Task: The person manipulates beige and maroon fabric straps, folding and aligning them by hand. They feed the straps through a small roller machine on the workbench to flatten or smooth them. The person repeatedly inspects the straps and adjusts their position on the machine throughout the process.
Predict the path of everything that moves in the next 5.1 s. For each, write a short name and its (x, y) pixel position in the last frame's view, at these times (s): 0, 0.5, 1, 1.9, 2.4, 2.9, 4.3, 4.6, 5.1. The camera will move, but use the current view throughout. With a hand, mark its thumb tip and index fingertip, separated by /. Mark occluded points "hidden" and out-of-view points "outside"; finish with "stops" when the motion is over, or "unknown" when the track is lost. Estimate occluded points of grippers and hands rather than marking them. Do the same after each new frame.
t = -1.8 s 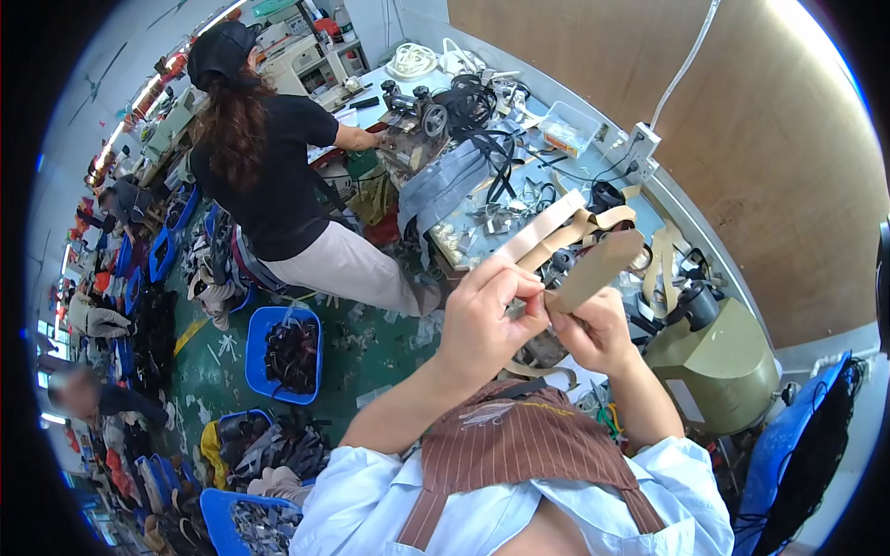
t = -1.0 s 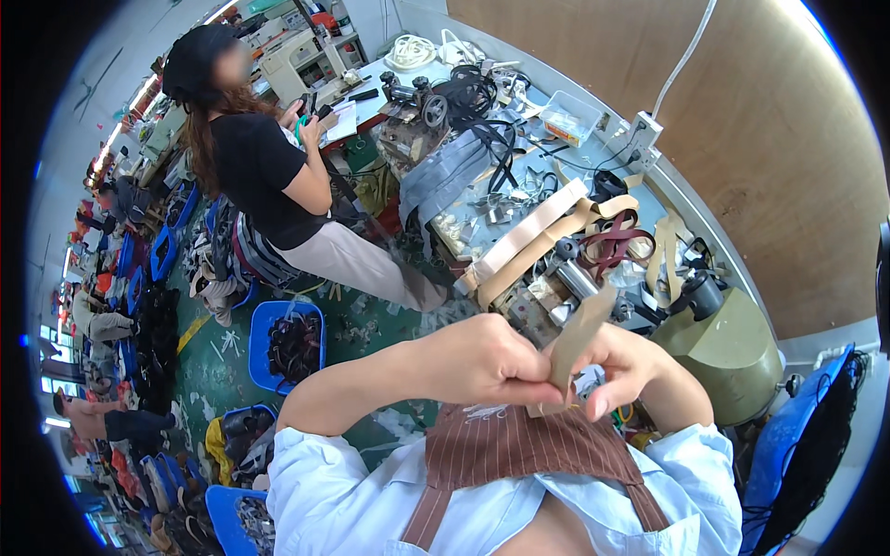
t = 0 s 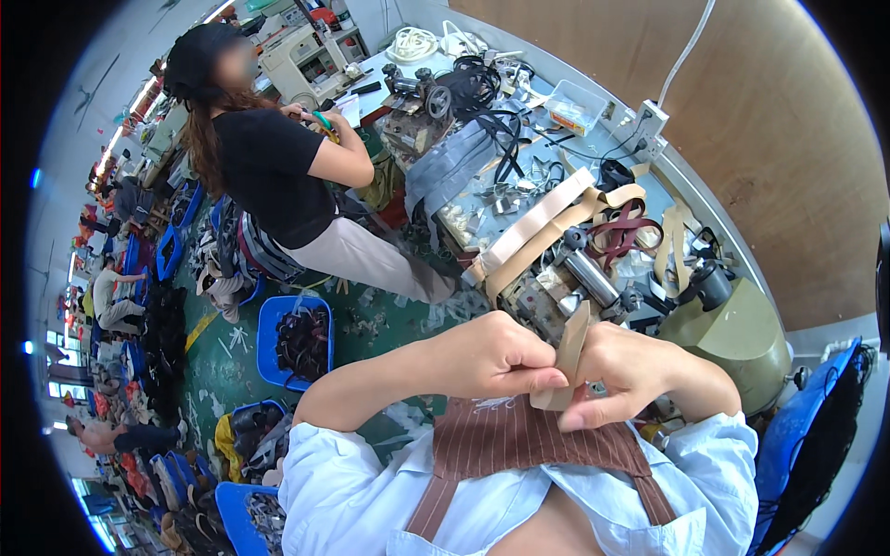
beige fabric strap: (567, 364) (578, 301) (564, 269) (577, 269) (719, 303) (604, 265) (586, 292) (582, 317) (635, 346)
left hand: (557, 385)/(531, 378) (553, 281)/(557, 310) (565, 296)/(552, 325) (580, 321)/(553, 320) (420, 274)/(447, 338) (606, 323)/(590, 321) (582, 343)/(555, 340) (577, 347)/(554, 385) (469, 280)/(468, 332)
right hand: (565, 411)/(599, 393) (594, 267)/(571, 316) (568, 338)/(546, 337) (585, 290)/(561, 320) (727, 304)/(696, 343) (611, 280)/(591, 313) (583, 321)/(579, 339) (593, 344)/(571, 371) (656, 349)/(633, 385)

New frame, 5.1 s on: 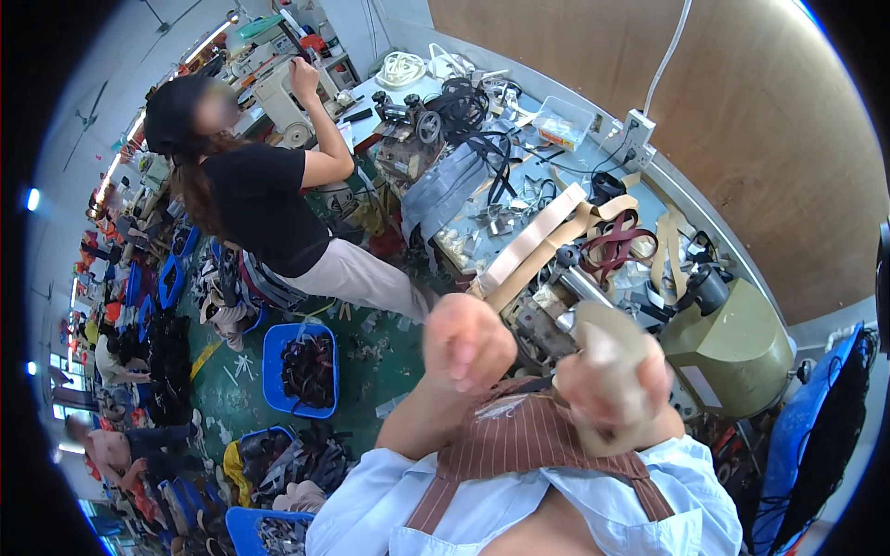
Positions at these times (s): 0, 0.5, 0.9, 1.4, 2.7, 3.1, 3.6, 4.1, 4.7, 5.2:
beige fabric strap: (612, 364) (573, 331) (560, 326) (550, 309) (557, 342) (562, 315) (556, 320) (564, 310) (568, 305) (569, 315)
left hand: (449, 314)/(452, 362) (558, 343)/(547, 369) (541, 339)/(533, 356) (543, 323)/(539, 349) (510, 318)/(516, 368) (560, 338)/(544, 355) (543, 327)/(542, 359) (563, 345)/(540, 337) (552, 326)/(540, 321) (551, 308)/(543, 324)
right hand: (633, 365)/(614, 401) (577, 379)/(552, 381) (577, 296)/(554, 343) (552, 347)/(533, 351) (584, 308)/(536, 328) (576, 297)/(550, 321) (560, 332)/(537, 352) (584, 291)/(553, 310) (550, 325)/(547, 327) (589, 282)/(572, 323)

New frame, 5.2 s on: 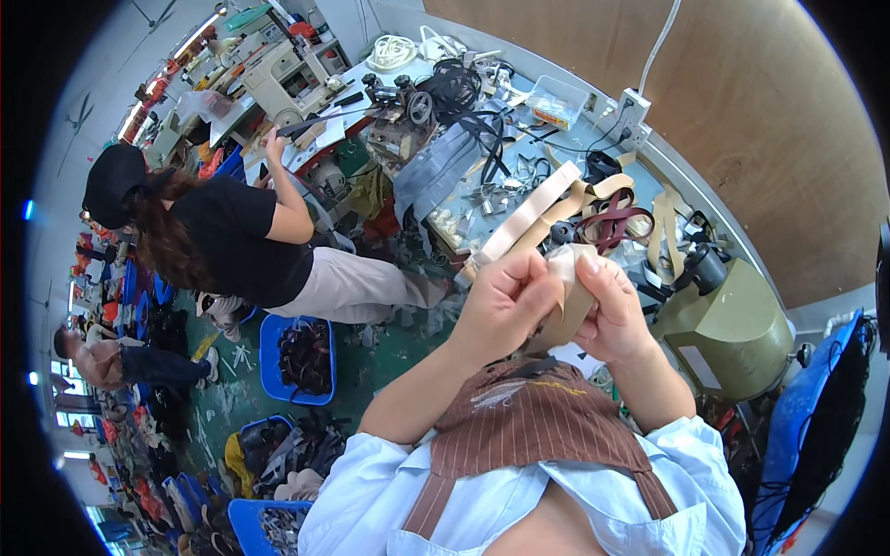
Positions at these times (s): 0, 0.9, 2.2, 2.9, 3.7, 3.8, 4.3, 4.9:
beige fabric strap: (572, 286) (576, 328) (559, 300) (563, 321) (569, 307) (569, 295) (569, 288) (560, 288)
left hand: (554, 279)/(545, 296) (543, 315)/(540, 366) (562, 329)/(551, 345) (541, 327)/(545, 365) (561, 330)/(544, 346) (575, 331)/(555, 334) (551, 293)/(548, 324) (546, 286)/(545, 334)
right hand: (593, 252)/(575, 295) (614, 312)/(547, 348) (571, 303)/(544, 328) (563, 361)/(565, 364) (583, 275)/(559, 315) (582, 268)/(558, 300) (571, 298)/(551, 324) (555, 303)/(553, 325)

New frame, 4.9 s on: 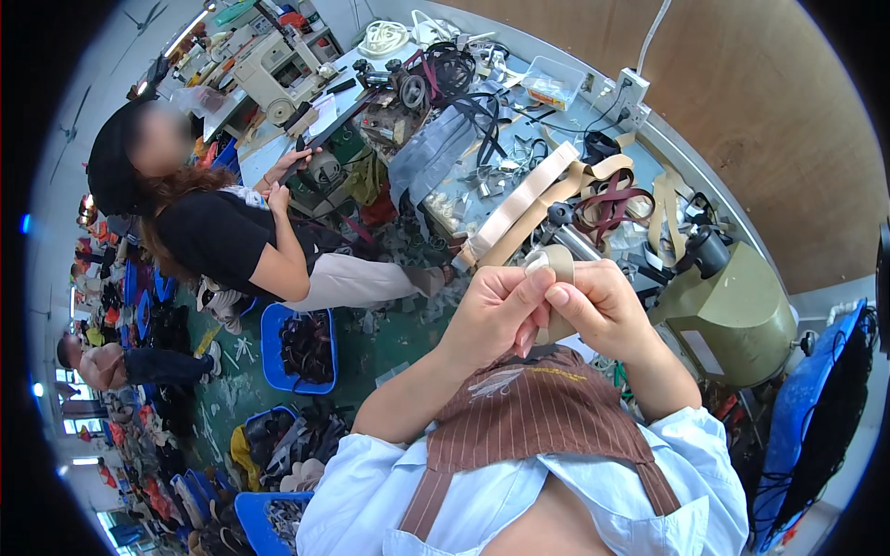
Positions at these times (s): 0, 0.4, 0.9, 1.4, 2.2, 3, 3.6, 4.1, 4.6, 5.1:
beige fabric strap: (555, 271) (556, 314) (543, 283) (548, 333) (529, 278) (537, 293) (559, 312) (566, 306) (610, 342) (602, 411)
left hand: (540, 269)/(539, 319) (528, 314)/(524, 370) (547, 300)/(549, 326) (510, 321)/(509, 381) (547, 291)/(542, 331) (523, 316)/(513, 357) (549, 325)/(533, 370) (517, 318)/(522, 321) (544, 347)/(528, 355) (544, 363)/(532, 364)
right hand: (549, 287)/(548, 309) (592, 296)/(532, 336) (558, 285)/(529, 310) (579, 309)/(547, 340) (560, 292)/(535, 328) (568, 289)/(524, 330) (590, 295)/(538, 331) (587, 310)/(547, 324) (652, 334)/(645, 303) (669, 458)/(668, 448)

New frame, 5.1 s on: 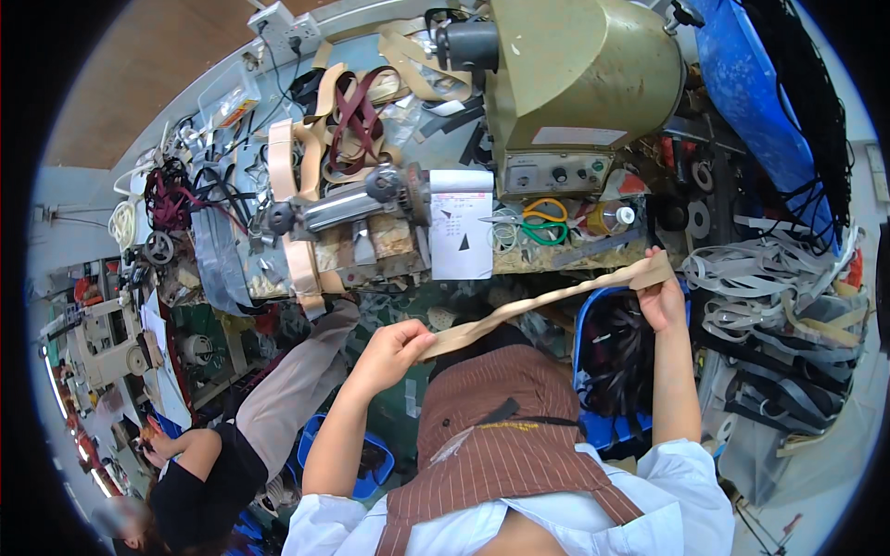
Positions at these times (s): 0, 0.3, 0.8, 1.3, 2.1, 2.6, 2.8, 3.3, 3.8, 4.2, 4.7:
beige fabric strap: (542, 300) (557, 271) (549, 256) (535, 255) (538, 259) (528, 265) (527, 265) (528, 264) (528, 265) (530, 265) (538, 265)
left hand: (433, 334)/(427, 344) (466, 290)/(456, 292) (473, 265)/(464, 264) (476, 265)/(468, 263) (495, 283)/(505, 273) (493, 281)/(506, 271) (494, 282)/(513, 269) (493, 284)/(516, 270) (494, 284)/(516, 266) (522, 292)/(532, 274) (513, 291)/(526, 273)
right hand: (664, 257)/(653, 246) (642, 255)/(640, 254) (583, 266)/(591, 249) (544, 256)/(546, 251) (551, 257)/(544, 247) (543, 264)/(534, 257) (544, 265)/(533, 258) (545, 265)/(533, 257) (546, 266)/(533, 257) (544, 265)/(533, 256) (551, 263)/(542, 255)

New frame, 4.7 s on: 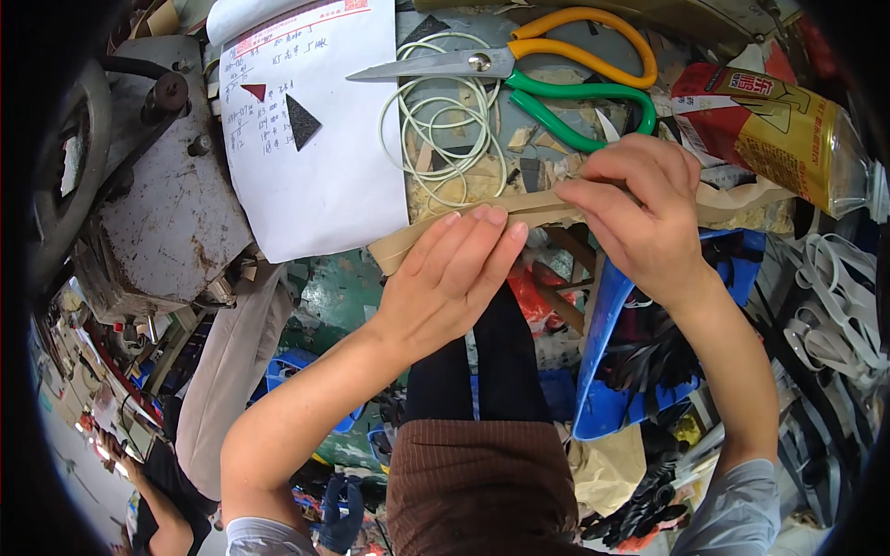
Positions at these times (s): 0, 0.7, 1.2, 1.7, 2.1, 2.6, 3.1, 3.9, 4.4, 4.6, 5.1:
beige fabric strap: (553, 207) (551, 205) (551, 204) (554, 208) (571, 208) (569, 206) (572, 208) (551, 207) (554, 207) (555, 207) (539, 208)
left hand: (484, 264)/(518, 227) (491, 255)/(522, 208) (490, 252)/(521, 201) (508, 259)/(544, 233) (508, 266)/(537, 220) (516, 262)/(541, 204) (510, 251)/(542, 202) (512, 255)/(537, 230) (505, 263)/(533, 220) (510, 260)/(533, 214) (524, 277)/(538, 213)
right hand: (593, 208)/(572, 185) (597, 215)/(573, 194) (592, 218)/(577, 198) (587, 212)/(571, 190) (622, 209)/(599, 190) (620, 207)/(595, 191) (623, 211)/(596, 186) (607, 218)/(587, 198) (607, 219)/(588, 193) (608, 219)/(588, 193) (583, 221)/(570, 201)

